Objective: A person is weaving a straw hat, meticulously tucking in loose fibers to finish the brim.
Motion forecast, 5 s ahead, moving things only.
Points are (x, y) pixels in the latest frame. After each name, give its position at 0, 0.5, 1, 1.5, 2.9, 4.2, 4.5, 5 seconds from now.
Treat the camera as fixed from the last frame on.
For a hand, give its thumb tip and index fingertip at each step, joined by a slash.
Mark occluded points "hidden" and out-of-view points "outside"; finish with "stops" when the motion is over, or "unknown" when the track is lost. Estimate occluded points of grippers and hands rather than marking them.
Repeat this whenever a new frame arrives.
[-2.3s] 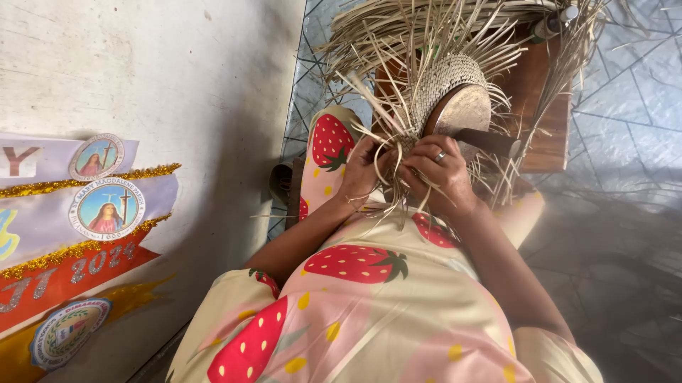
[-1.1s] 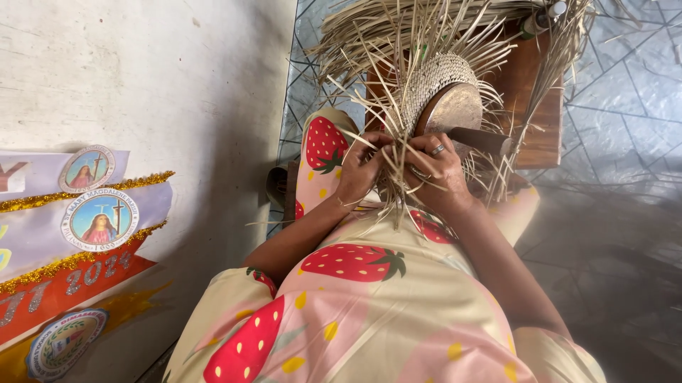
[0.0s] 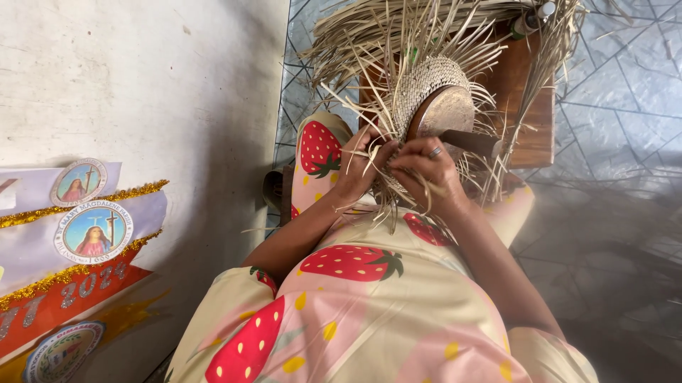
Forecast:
woven straw hat on wooden mold: (428, 112) (427, 122) (425, 123) (425, 124) (424, 121) (415, 114) stops
single straw strip: hidden hidden hidden hidden (492, 175) (367, 180) (366, 149) (381, 146)
left hand: (398, 140)/(392, 139) (394, 139)/(391, 130) (382, 138)/(383, 132) (390, 133)/(386, 149) (393, 142)/(391, 142) (382, 147)/(384, 155) (364, 144)/(365, 150) (370, 159)/(365, 146)
right hand: (393, 170)/(394, 163) (424, 212)/(426, 207) (533, 213)/(533, 209) (509, 170)/(506, 164) (510, 175)/(507, 172) (384, 158)/(378, 164) (373, 155)/(375, 153) (393, 151)/(394, 145)

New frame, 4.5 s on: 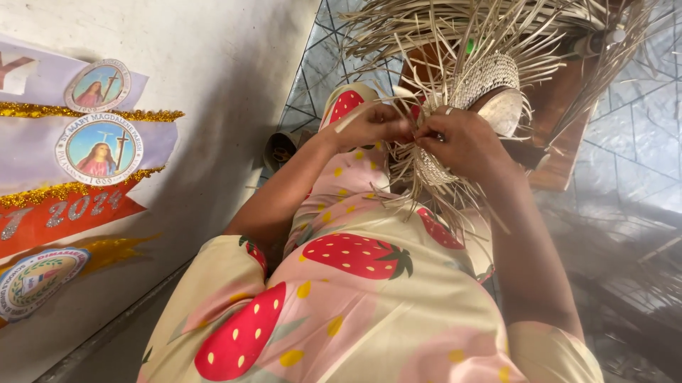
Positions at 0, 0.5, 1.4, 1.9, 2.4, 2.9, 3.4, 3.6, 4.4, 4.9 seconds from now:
left hand: (417, 127)/(410, 135) (410, 145)/(408, 130) (416, 139)/(416, 130) (416, 140)/(415, 133) (416, 149)/(415, 141) (420, 143)/(426, 140) (424, 146)/(427, 144) (424, 141)/(425, 140) (430, 137)/(423, 141) (430, 134)/(421, 148)
right hand: (419, 142)/(420, 140) (436, 142)/(440, 136) (500, 102)/(503, 105) (466, 138)/(457, 130) (424, 141)/(424, 136) (430, 146)/(426, 146) (419, 141)/(426, 134) (432, 148)/(429, 141) (432, 143)/(428, 136) (452, 138)/(443, 137)

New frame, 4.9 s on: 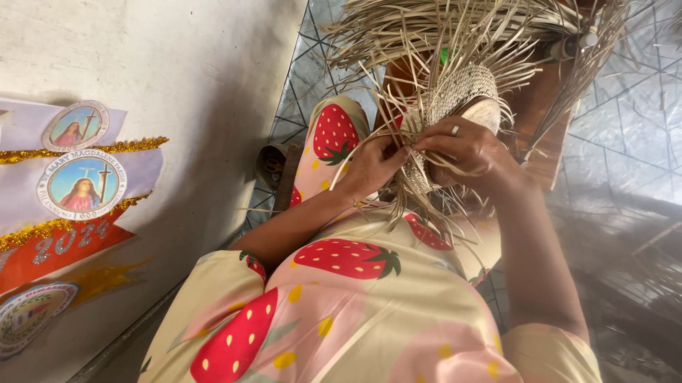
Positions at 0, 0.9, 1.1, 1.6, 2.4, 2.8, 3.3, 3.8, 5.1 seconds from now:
left hand: (409, 147)/(402, 161) (410, 146)/(415, 143) (411, 153)/(407, 151) (417, 149)/(413, 152) (425, 143)/(413, 150) (416, 147)/(416, 149) (416, 135)/(420, 137) (419, 137)/(410, 154) (422, 133)/(419, 141)
right hand: (428, 152)/(419, 152) (417, 136)/(410, 131) (419, 145)/(410, 139) (431, 131)/(433, 127) (424, 135)/(416, 135) (429, 137)/(423, 136) (435, 151)/(429, 150) (432, 137)/(422, 134) (434, 140)/(443, 156)

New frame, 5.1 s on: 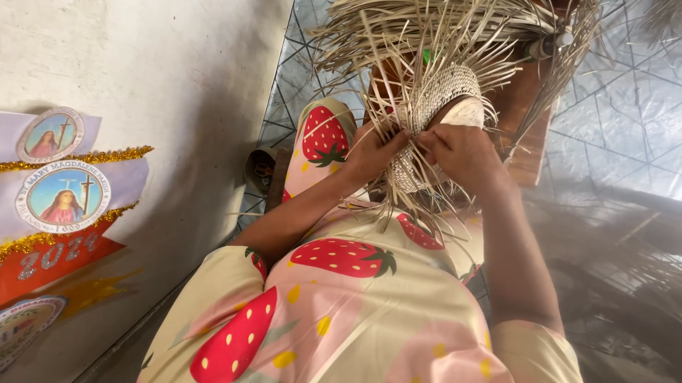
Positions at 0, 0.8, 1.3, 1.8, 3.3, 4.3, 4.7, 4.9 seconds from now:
woven straw hat on wooden mold: (435, 118) (436, 135) (440, 131) (446, 126) (458, 145) stops
tied bundle of straw strips: (547, 96) (547, 96) (547, 96) (547, 96) (557, 122) (556, 134) (528, 162) (528, 162)
single straw strip: hidden hidden hidden hidden hidden hidden (574, 121) (582, 143)
left hand: (409, 134)/(406, 141) (400, 141)/(393, 153) (405, 144)/(403, 143) (404, 137)/(399, 145) (465, 98)/(471, 94) (569, 47)/(571, 58) (533, 48)/(526, 88) (560, 137)/(544, 136)
right hand: (420, 140)/(430, 156) (448, 225)/(443, 224) (487, 254)/(493, 256) (552, 157)/(546, 142) (530, 159)/(525, 161) (515, 185)/(512, 189) (549, 178)/(549, 173) (568, 151)/(574, 145)

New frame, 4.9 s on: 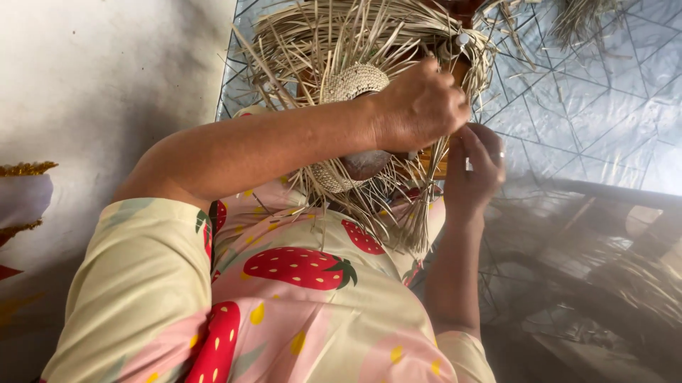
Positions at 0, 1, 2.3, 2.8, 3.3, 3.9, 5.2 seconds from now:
woven straw hat on wooden mold: (350, 160) (350, 160) (350, 160) (350, 160) (320, 129) (326, 124) (330, 122)
single straw strip: (467, 126) hidden (353, 105) (290, 126) (308, 148) (314, 142) (305, 145)
right hand: (460, 135)/(459, 127) (482, 168)/(474, 172) (432, 88)/(412, 89) (323, 120)/(319, 112) (317, 141)/(308, 139) (328, 139)/(329, 141) (318, 143)/(320, 144)

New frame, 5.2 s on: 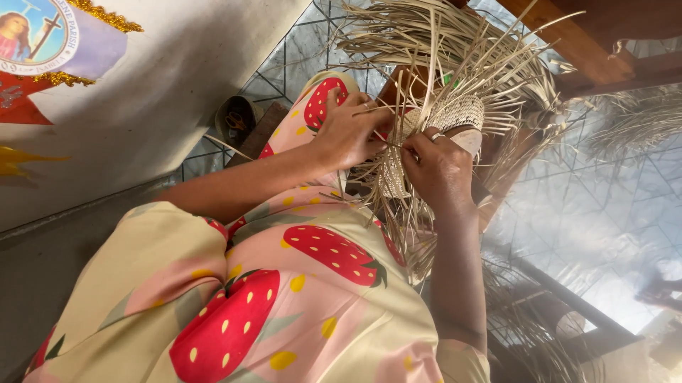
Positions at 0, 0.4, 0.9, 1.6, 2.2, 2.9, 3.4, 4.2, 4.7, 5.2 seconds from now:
woven straw hat on wooden mold: (428, 136) (428, 138) (432, 137) (432, 136) (433, 137) (433, 137) (432, 139) (435, 150) (436, 142) (428, 139)
left hand: (382, 147)/(385, 130) (382, 145)/(384, 139) (395, 152)/(398, 144) (395, 151)/(396, 146) (391, 150)/(395, 145) (393, 150)/(396, 146) (386, 148)/(390, 141) (389, 151)/(389, 145) (392, 150)/(393, 144) (394, 150)/(397, 144)
right hand: (405, 149)/(408, 151) (411, 150)/(414, 154) (416, 147)/(417, 150) (411, 160)/(414, 151) (415, 161)/(420, 154) (420, 162)/(406, 161) (420, 195)/(404, 187) (444, 208)/(435, 201) (422, 152)/(423, 148) (402, 149)/(402, 144)

